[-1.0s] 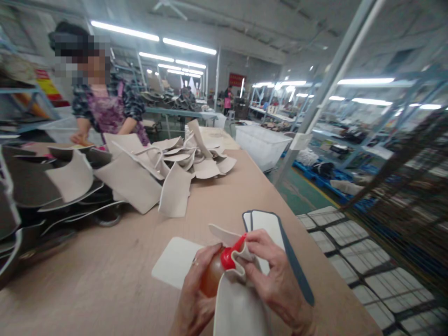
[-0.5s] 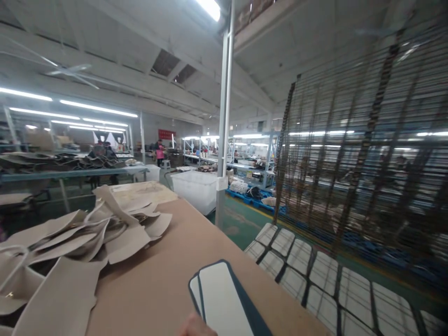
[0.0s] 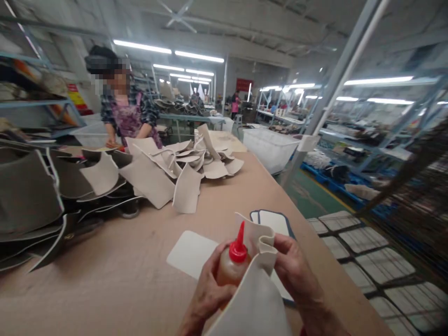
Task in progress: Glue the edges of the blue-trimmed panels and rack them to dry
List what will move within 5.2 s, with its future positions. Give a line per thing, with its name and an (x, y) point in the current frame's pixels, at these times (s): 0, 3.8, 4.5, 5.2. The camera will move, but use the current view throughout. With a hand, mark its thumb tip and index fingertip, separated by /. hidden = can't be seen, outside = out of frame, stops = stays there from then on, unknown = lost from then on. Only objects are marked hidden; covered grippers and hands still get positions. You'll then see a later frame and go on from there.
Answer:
glue bottle with red nozzle: (232, 266) (187, 265) (172, 261) (187, 258)
glue-stained white scrap sheet: (258, 280) (228, 236) (214, 233) (189, 309)
left hand: (238, 284)/(233, 245) (188, 254)/(184, 244) (164, 250)/(162, 245) (172, 264)/(186, 240)
right hand: (257, 248)/(250, 242) (262, 222)/(254, 225) (247, 225)/(247, 230) (220, 261)/(226, 246)

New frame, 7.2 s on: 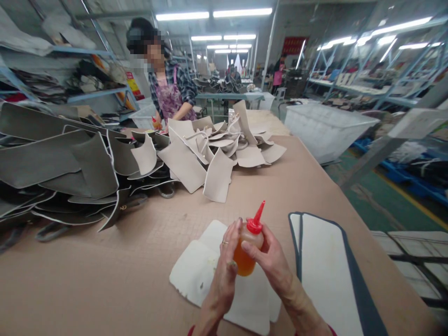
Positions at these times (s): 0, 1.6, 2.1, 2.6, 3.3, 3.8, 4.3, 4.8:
glue bottle with red nozzle: (248, 249) hidden hidden (270, 241) (259, 243) stops
glue-stained white scrap sheet: (217, 287) (217, 287) (217, 287) (217, 287) (217, 287) (223, 285) (220, 305) (216, 275)
left hand: (231, 260)/(238, 225) (183, 261)/(187, 249) (190, 268)/(186, 254) (193, 269)/(194, 255) (159, 250)/(150, 232) (189, 254)/(187, 244) (183, 251)/(188, 246) (178, 254)/(174, 240)

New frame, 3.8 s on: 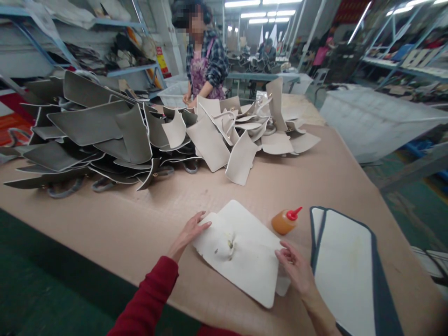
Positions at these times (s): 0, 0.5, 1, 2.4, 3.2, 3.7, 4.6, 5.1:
glue-stained white scrap sheet: (238, 254) (235, 268) (234, 244) (262, 217) (248, 230) (249, 259) (251, 255) (266, 261)
left hand: (210, 223)/(207, 215) (206, 218)/(209, 215) (201, 220)/(197, 208) (196, 209)/(223, 201) (207, 214)/(218, 207) (232, 220)/(225, 205) (235, 250)/(236, 230) (174, 244)/(208, 207)
right hand: (276, 250)/(277, 244) (264, 262)/(261, 264) (271, 247)/(270, 251) (263, 262)/(276, 239) (261, 253)/(257, 237) (272, 262)/(273, 251) (259, 244)/(256, 233) (269, 271)/(266, 258)

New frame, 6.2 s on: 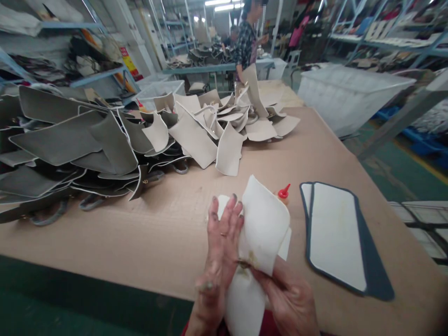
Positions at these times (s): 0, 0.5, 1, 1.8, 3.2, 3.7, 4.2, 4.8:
glue-stained white scrap sheet: (255, 252) (260, 234) (257, 236) (259, 246) (258, 244) (268, 242) (249, 244) (250, 238)
left hand: (199, 238)/(212, 194) (166, 247)/(196, 194) (202, 236)/(188, 192) (190, 238)/(226, 188) (180, 213)/(209, 190) (154, 219)/(185, 189) (169, 250)/(202, 193) (166, 234)/(200, 192)
right hand: (252, 268)/(245, 255) (246, 261)/(239, 238) (240, 276)/(246, 225) (251, 261)/(253, 279) (256, 248)/(247, 240) (266, 250)/(259, 247) (255, 264)/(233, 250) (256, 251)/(241, 241)

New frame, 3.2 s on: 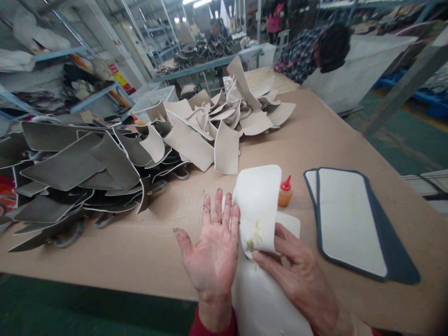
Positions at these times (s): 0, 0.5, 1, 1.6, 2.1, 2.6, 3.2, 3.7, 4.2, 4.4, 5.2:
glue-stained white scrap sheet: (258, 247) (268, 243) (249, 248) (249, 241) (262, 251) (254, 241) (264, 241) (239, 243) (263, 248) (260, 245) (259, 249)
left hand: (177, 224)/(205, 196) (151, 235)/(181, 198) (163, 267)/(195, 202) (162, 249)/(195, 201) (177, 223)/(209, 195) (175, 232)/(203, 196) (137, 249)/(169, 200) (167, 249)/(200, 203) (177, 221)/(206, 198) (175, 227)/(202, 196) (157, 287)/(186, 207)
right hand: (257, 251)/(246, 245) (266, 252)/(259, 250) (257, 267)/(232, 256) (257, 254)/(238, 247) (248, 250)/(238, 241) (256, 257)/(236, 242) (263, 249)/(254, 237) (259, 257)/(238, 253) (257, 248)/(250, 243) (252, 247)/(244, 244) (251, 263)/(246, 265)

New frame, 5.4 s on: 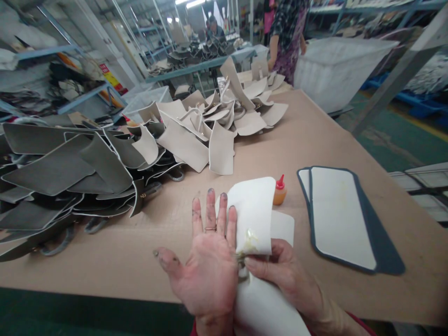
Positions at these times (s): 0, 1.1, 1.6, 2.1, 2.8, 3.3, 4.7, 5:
glue-stained white scrap sheet: (253, 250) (247, 245) (252, 246) (248, 244) (236, 248) (250, 244) (222, 218) (214, 246)
left hand: (158, 247)/(195, 198) (143, 326)/(178, 210) (143, 302)/(176, 204) (175, 271)/(157, 216) (169, 228)/(200, 198) (215, 214)/(231, 210) unknown
right hand: (244, 262)/(240, 264) (244, 260)/(232, 260) (249, 256)/(250, 268) (250, 252)/(250, 264) (246, 256)/(232, 249) (255, 227)/(248, 222) (239, 201)/(240, 176) (233, 221)/(223, 170)

